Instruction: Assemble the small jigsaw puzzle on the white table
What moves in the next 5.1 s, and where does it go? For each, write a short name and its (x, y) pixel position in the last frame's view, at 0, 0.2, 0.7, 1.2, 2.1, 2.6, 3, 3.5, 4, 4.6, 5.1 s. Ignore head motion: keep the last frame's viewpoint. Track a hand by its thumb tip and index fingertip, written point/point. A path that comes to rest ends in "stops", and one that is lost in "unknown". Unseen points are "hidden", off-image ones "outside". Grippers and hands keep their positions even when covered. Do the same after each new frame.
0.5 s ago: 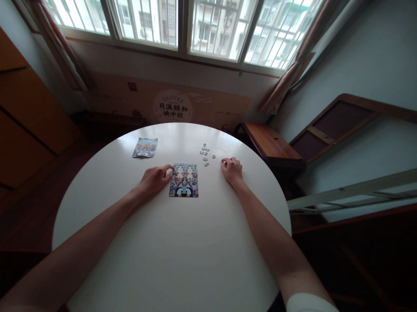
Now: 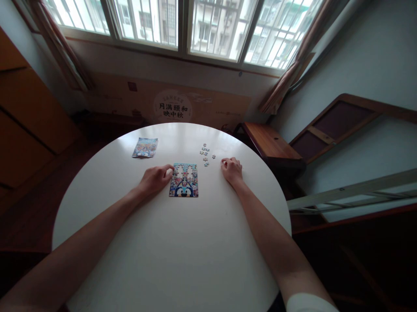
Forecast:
small jigsaw piece: (214, 157) (214, 157) (214, 157) (214, 157) (214, 157) (214, 163) (214, 165) (213, 165) (191, 172) (189, 176) (188, 176)
right hand: (224, 164)/(221, 162) (223, 164)/(222, 162) (224, 164)/(221, 162) (224, 164)/(221, 162) (217, 165)/(215, 155) (216, 166)/(212, 163) (215, 166)/(215, 166) (216, 167)/(215, 165) (193, 172)/(189, 173) (192, 175)/(190, 176) (192, 176)/(190, 178)

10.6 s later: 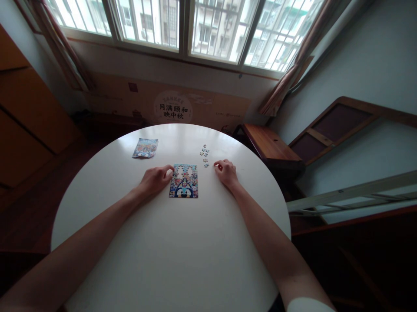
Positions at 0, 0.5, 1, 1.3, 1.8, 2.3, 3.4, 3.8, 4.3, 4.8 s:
right hand: (217, 167)/(214, 166) (216, 166)/(213, 165) (216, 158)/(215, 158) (216, 159)/(215, 158) (216, 157)/(214, 156) (215, 151)/(211, 147) (215, 152)/(209, 151) (214, 151)/(210, 149) (212, 159)/(207, 155) (206, 155)/(204, 151)

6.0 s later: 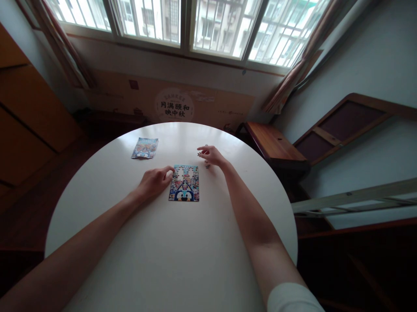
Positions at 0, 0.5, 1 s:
small jigsaw piece: (199, 154) (192, 160) (193, 167)
right hand: (200, 155)/(197, 153) (194, 162)/(190, 161) (195, 167)/(193, 167)

